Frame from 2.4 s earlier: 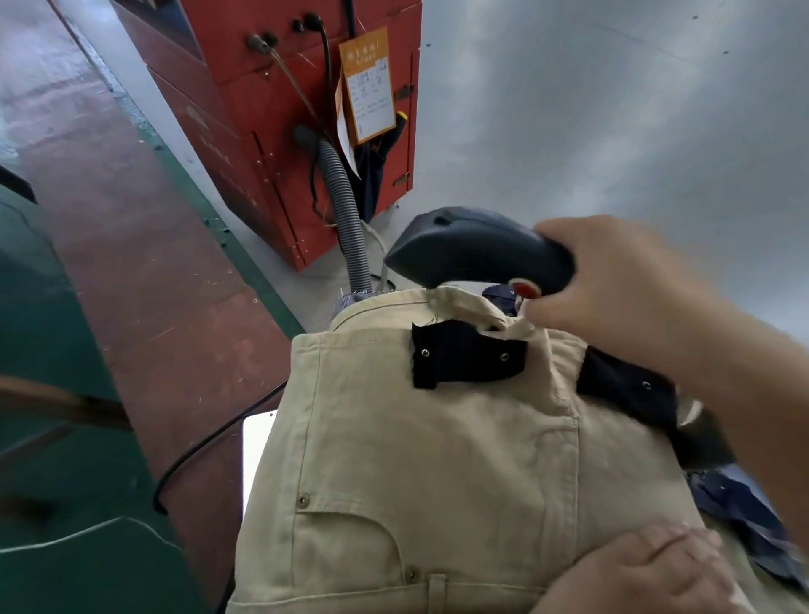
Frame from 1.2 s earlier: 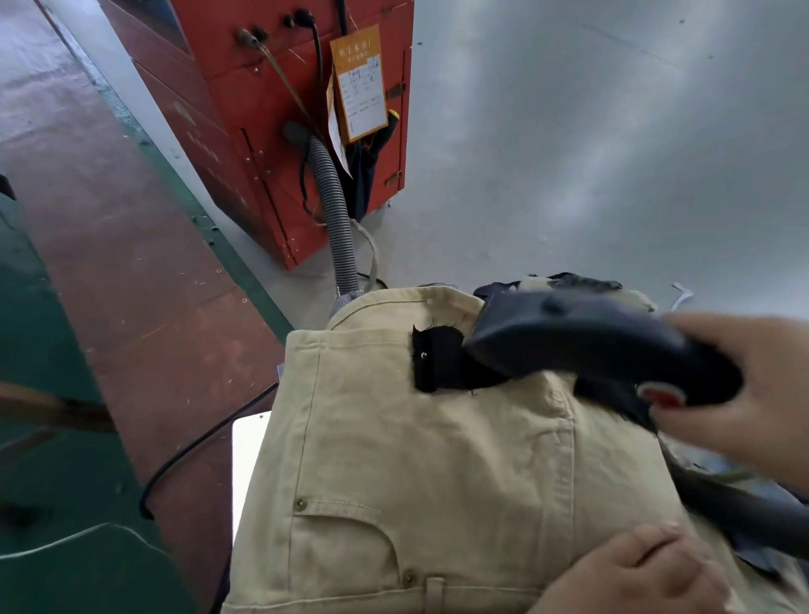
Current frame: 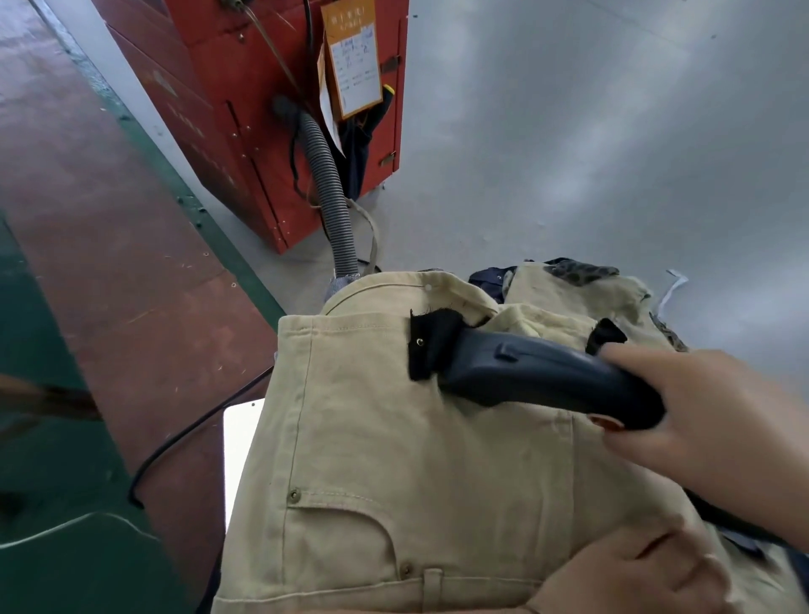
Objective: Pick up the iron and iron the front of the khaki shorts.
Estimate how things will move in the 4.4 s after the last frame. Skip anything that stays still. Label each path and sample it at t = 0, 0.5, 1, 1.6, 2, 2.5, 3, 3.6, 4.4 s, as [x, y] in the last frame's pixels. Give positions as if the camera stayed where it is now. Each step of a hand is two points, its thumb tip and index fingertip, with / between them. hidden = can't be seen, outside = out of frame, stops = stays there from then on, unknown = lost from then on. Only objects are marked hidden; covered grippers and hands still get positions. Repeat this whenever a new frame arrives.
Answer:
khaki shorts with black trim: hidden hidden hidden hidden [464, 459] [498, 488] [505, 481] [496, 471] [494, 471]
black handheld iron with hose: hidden hidden hidden hidden [694, 238] [750, 289] [791, 426] [630, 252] [583, 287]

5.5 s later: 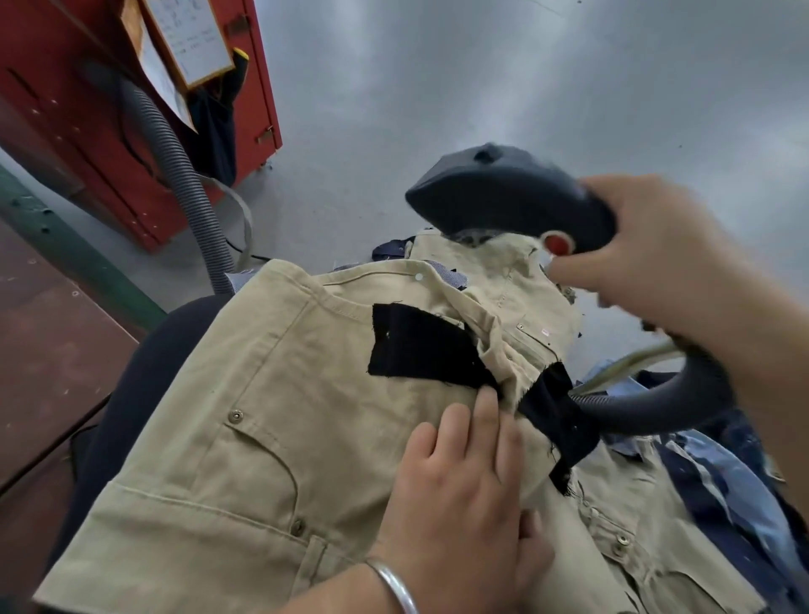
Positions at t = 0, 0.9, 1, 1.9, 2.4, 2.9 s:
black handheld iron with hose: [512, 200] [558, 268] [558, 329] [620, 212] [475, 252] [566, 349]
right hand: [539, 262]/[544, 236] [610, 338]/[587, 297] [619, 391]/[596, 352] [680, 293]/[654, 240] [503, 294]/[525, 288] [617, 424]/[606, 385]

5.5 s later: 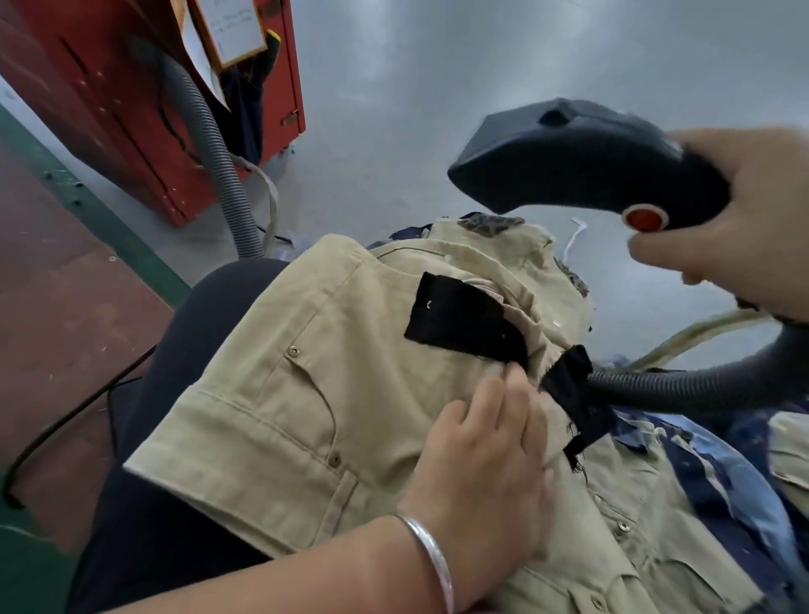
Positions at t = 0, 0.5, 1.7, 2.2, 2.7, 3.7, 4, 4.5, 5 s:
khaki shorts with black trim: [404, 411] [413, 425] [375, 389] [348, 391] [342, 391] [332, 406] [330, 398] [327, 370] [339, 397]
black handheld iron with hose: [592, 162] [719, 184] [661, 246] [683, 248] [659, 265] [500, 204] [598, 214] [633, 371] [631, 362]
left hand: [538, 479]/[505, 407] [393, 263]/[340, 179] [420, 526]/[457, 485] [511, 463]/[493, 488] [436, 518]/[400, 527] [539, 522]/[528, 495] [573, 518]/[531, 421] [476, 388]/[459, 389] [437, 394]/[476, 313]
right hand: [614, 240]/[623, 204] [778, 246]/[798, 172] [698, 318]/[705, 268] [706, 337]/[701, 282] [682, 350]/[676, 303] [523, 252]/[536, 241] [631, 289]/[623, 256] [697, 458]/[687, 403] unknown

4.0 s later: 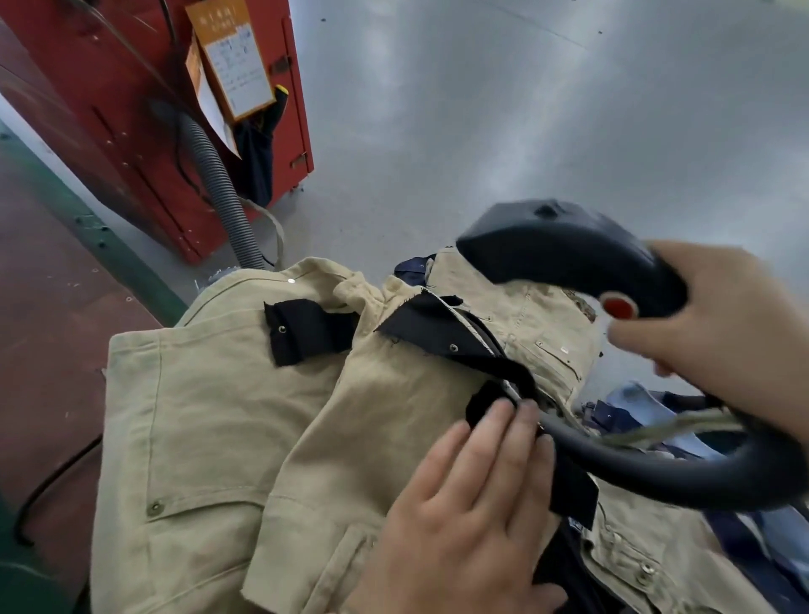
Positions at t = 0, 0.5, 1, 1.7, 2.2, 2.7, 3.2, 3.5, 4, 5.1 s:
khaki shorts with black trim: [322, 437] [310, 413] [330, 437] [327, 431] [324, 426] [317, 430] [321, 429] [319, 431] [316, 430] [330, 426]
black handheld iron with hose: [575, 253] [629, 405] [624, 396] [617, 382] [481, 285] [589, 282] [488, 267] [573, 213] [536, 332] [461, 299]
left hand: [567, 564]/[525, 458] [457, 429]/[441, 431] [427, 433]/[466, 349] [518, 508]/[496, 443] [507, 491]/[495, 437] [510, 511]/[508, 458] [512, 517]/[502, 456] [511, 517]/[502, 450] [509, 507]/[499, 447] [540, 523]/[534, 480]
right hand: [610, 327]/[605, 292] [698, 498]/[686, 439] unknown

